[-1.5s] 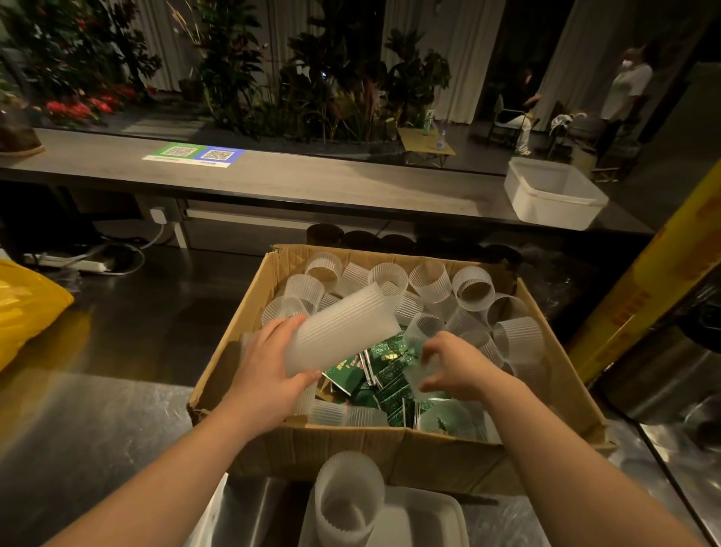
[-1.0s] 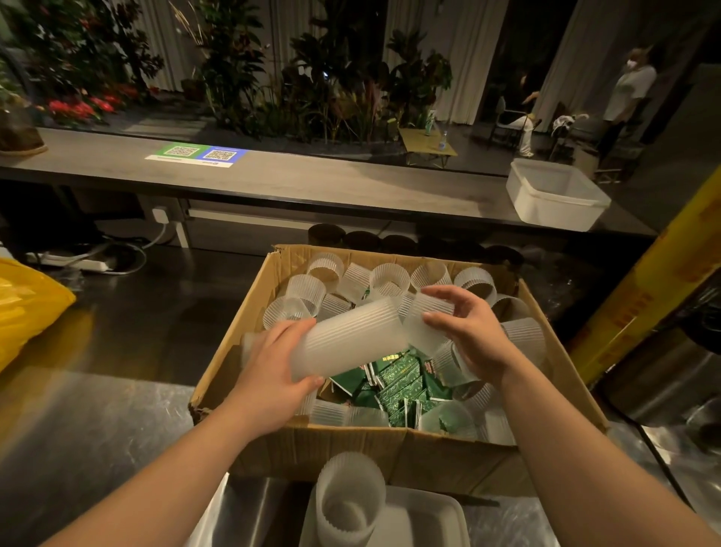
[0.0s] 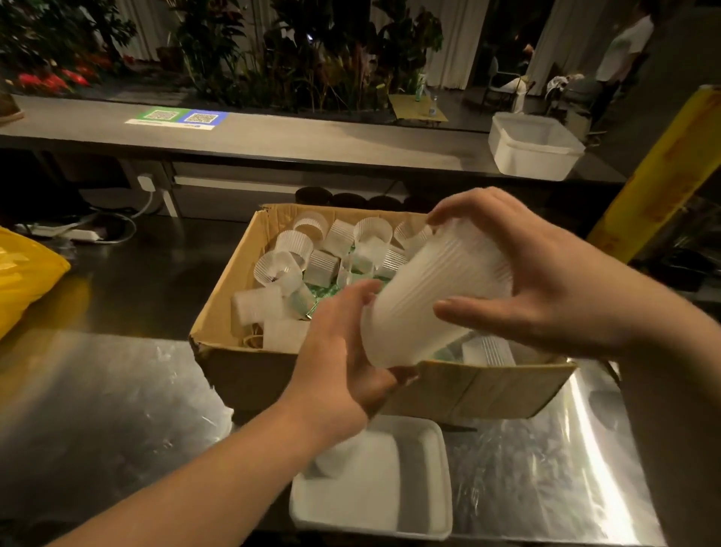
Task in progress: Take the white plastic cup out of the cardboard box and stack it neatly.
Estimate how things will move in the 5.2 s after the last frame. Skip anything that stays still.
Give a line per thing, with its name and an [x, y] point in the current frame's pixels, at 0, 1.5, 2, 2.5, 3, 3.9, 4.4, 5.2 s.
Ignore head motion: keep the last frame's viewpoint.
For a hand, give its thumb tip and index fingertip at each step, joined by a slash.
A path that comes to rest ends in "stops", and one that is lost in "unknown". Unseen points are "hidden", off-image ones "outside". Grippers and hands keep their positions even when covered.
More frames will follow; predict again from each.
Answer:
stack of white plastic cups: [434, 293] [420, 432] stops
stack of white plastic cups: hidden hidden hidden [304, 301] [309, 288] [314, 301] [289, 280] [305, 299]
white ribbed plastic cup: hidden hidden hidden [360, 324] [386, 302] [319, 290] hidden hidden
white ribbed plastic cup: [318, 349] [318, 349] [318, 349] [326, 322] [352, 317] [336, 342] [327, 355] [308, 280]
left hand: [414, 376]/[393, 293] [405, 392]/[417, 360] [296, 319]/[302, 305] [304, 288]/[310, 290] [321, 295]/[299, 286] [326, 330]/[314, 270] [308, 300]/[272, 246] [304, 324]/[295, 262]
right hand: [447, 314]/[426, 216] [422, 330]/[415, 310] [335, 352]/[337, 327] [360, 301]/[354, 303] [367, 281]/[389, 280] [319, 271]/[320, 283] [342, 348]/[343, 343] [316, 274]/[320, 272]

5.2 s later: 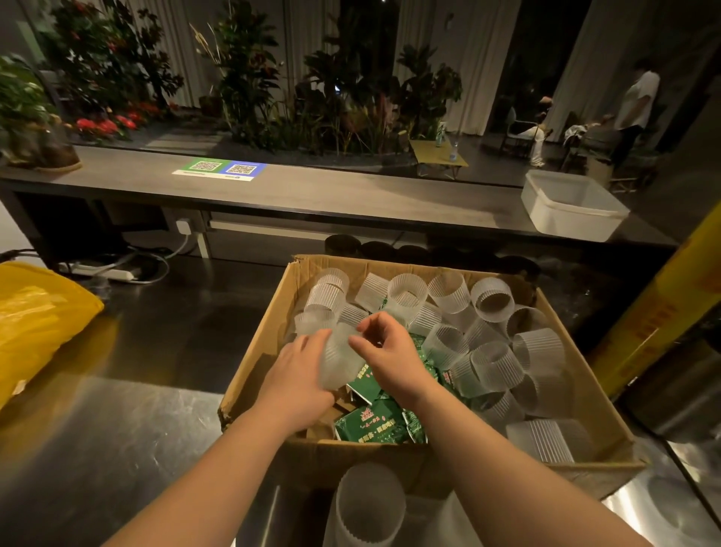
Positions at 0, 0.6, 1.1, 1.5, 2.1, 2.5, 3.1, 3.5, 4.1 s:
stack of white plastic cups: [337, 361] [297, 335] [312, 350] [301, 342] [298, 337] [311, 351] [299, 339] [298, 340] [311, 350]
white ribbed plastic cup: [312, 420] [311, 415] [363, 327] [312, 331] hidden hidden hidden hidden hidden
white ribbed plastic cup: hidden hidden hidden hidden [328, 387] [341, 325] hidden hidden hidden
white ribbed plastic cup: hidden hidden hidden hidden hidden hidden [326, 358] [322, 362] [313, 329]
left hand: [335, 389]/[328, 320] [315, 358]/[284, 308] [322, 380]/[307, 318] [315, 369]/[296, 312] [315, 360]/[284, 310] [320, 381]/[302, 322] [319, 363]/[283, 318] [320, 363]/[284, 318] [318, 382]/[300, 326]
right hand: [351, 336]/[355, 334] [326, 415]/[335, 405] [364, 336]/[357, 340] [327, 321]/[318, 332] [322, 360]/[321, 361] [353, 322]/[347, 305] [347, 326]/[344, 325] [318, 339]/[317, 314] [323, 337]/[330, 344]

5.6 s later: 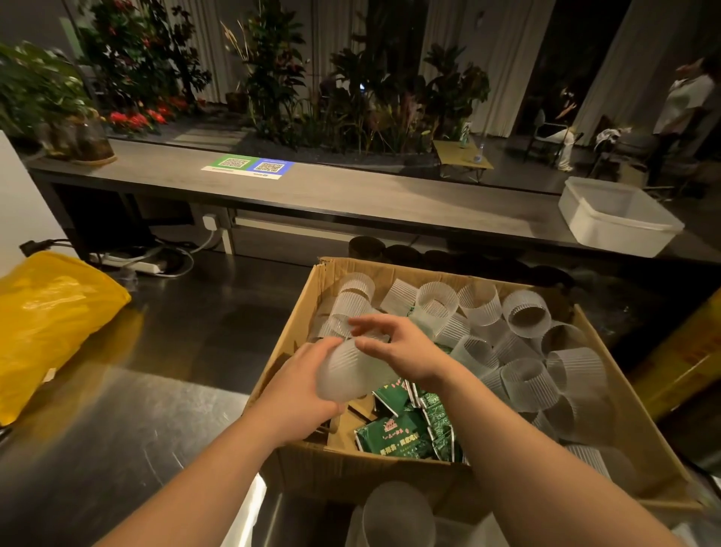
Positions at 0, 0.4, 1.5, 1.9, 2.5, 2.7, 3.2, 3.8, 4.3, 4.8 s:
stack of white plastic cups: [350, 370] [319, 336] [344, 357] [341, 368] [341, 369] [342, 371] [346, 372] [340, 360] [337, 357] [345, 363]
white ribbed plastic cup: [350, 308] [350, 308] [350, 308] [350, 310] [359, 304] [371, 326] [352, 358] hidden hidden hidden
white ribbed plastic cup: [357, 285] [357, 285] [357, 285] [357, 285] [357, 285] [357, 285] [357, 285] [346, 297] [371, 318] hidden
left hand: [347, 405]/[342, 338] [336, 360]/[300, 312] [354, 398]/[331, 337] [352, 406]/[335, 343] [352, 402]/[330, 346] [352, 409]/[336, 348] [350, 410]/[338, 346] [345, 395]/[329, 340] [350, 396]/[328, 335] [355, 402]/[330, 345]
right hand: [354, 335]/[347, 320] [362, 323]/[354, 327] [360, 325]/[357, 303] [362, 298]/[365, 293] [356, 310]/[358, 315] [372, 328]/[371, 327] [350, 337]/[332, 330] [344, 303]/[358, 283] [377, 321]/[394, 325] [362, 305]/[353, 312]

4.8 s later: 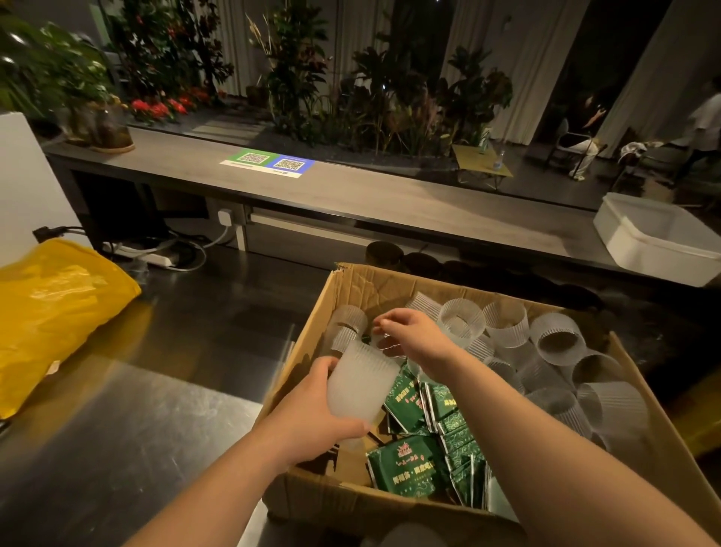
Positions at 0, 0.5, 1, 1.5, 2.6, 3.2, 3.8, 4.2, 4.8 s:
white ribbed plastic cup: [341, 339] [336, 348] [346, 342] [389, 351] hidden hidden hidden hidden hidden
white ribbed plastic cup: [349, 320] [349, 320] [349, 320] [349, 320] [339, 328] [392, 348] hidden hidden hidden
white ribbed plastic cup: hidden hidden hidden hidden hidden hidden [387, 336] [387, 317] hidden
left hand: [371, 427]/[347, 361] [363, 439]/[344, 384] [367, 442]/[349, 379] [364, 444]/[354, 374] [364, 437]/[347, 376] [365, 438]/[355, 365] [364, 423]/[344, 358] [363, 424]/[344, 358] [367, 432]/[350, 358]
right hand: [381, 319]/[371, 325] [334, 351]/[348, 329] [352, 332]/[361, 336] [397, 346]/[416, 353] [337, 328]/[341, 297] [401, 348]/[396, 352] [397, 339]/[395, 316] [388, 324]/[395, 329] [404, 335]/[401, 325]

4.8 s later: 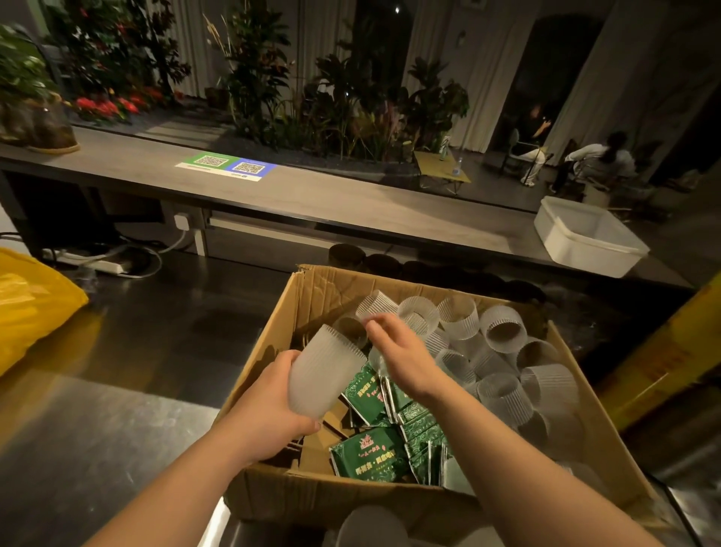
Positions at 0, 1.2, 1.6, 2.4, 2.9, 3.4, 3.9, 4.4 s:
stack of white plastic cups: [324, 371] [331, 372] [331, 373] [336, 378] [337, 380] [335, 377] [331, 373] [330, 369]
white ribbed plastic cup: [377, 308] [377, 308] [377, 308] [377, 308] [377, 308] [376, 313] [377, 339] hidden
right hand: [361, 330]/[360, 322] [391, 363]/[399, 342] [382, 362]/[398, 360] [370, 339]/[372, 324] [369, 320]/[357, 321] [372, 324]/[389, 301] [381, 339]/[376, 313] [363, 328]/[359, 347]

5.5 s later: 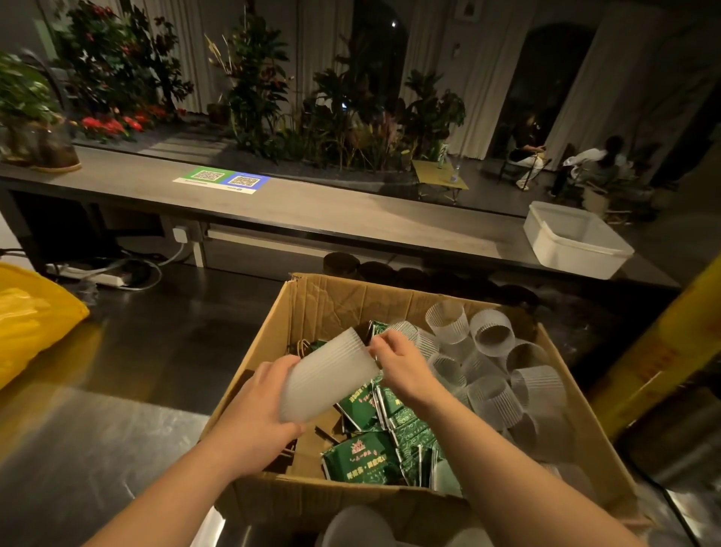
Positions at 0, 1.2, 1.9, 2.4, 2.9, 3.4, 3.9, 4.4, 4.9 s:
stack of white plastic cups: [328, 376] [328, 378] [332, 378] [343, 380] [334, 373] [334, 382] [335, 377] [334, 376] [341, 375]
white ribbed plastic cup: [447, 321] [447, 321] [404, 349] hidden hidden hidden hidden hidden hidden
white ribbed plastic cup: hidden hidden hidden hidden [433, 376] [394, 349] hidden hidden hidden
white ribbed plastic cup: hidden hidden hidden [419, 343] [419, 343] [416, 344] [412, 344] [395, 331] hidden
left hand: [312, 422]/[304, 356] [311, 424]/[305, 360] [315, 427]/[311, 361] [318, 431]/[318, 364] [312, 422]/[307, 357] stops
right hand: [370, 338]/[368, 347] [375, 340]/[366, 328] [414, 336]/[405, 339] [378, 358]/[363, 364] [425, 383]/[434, 372] [396, 345]/[394, 327] [408, 350]/[404, 327] [402, 335]/[409, 339] [410, 363]/[416, 340]

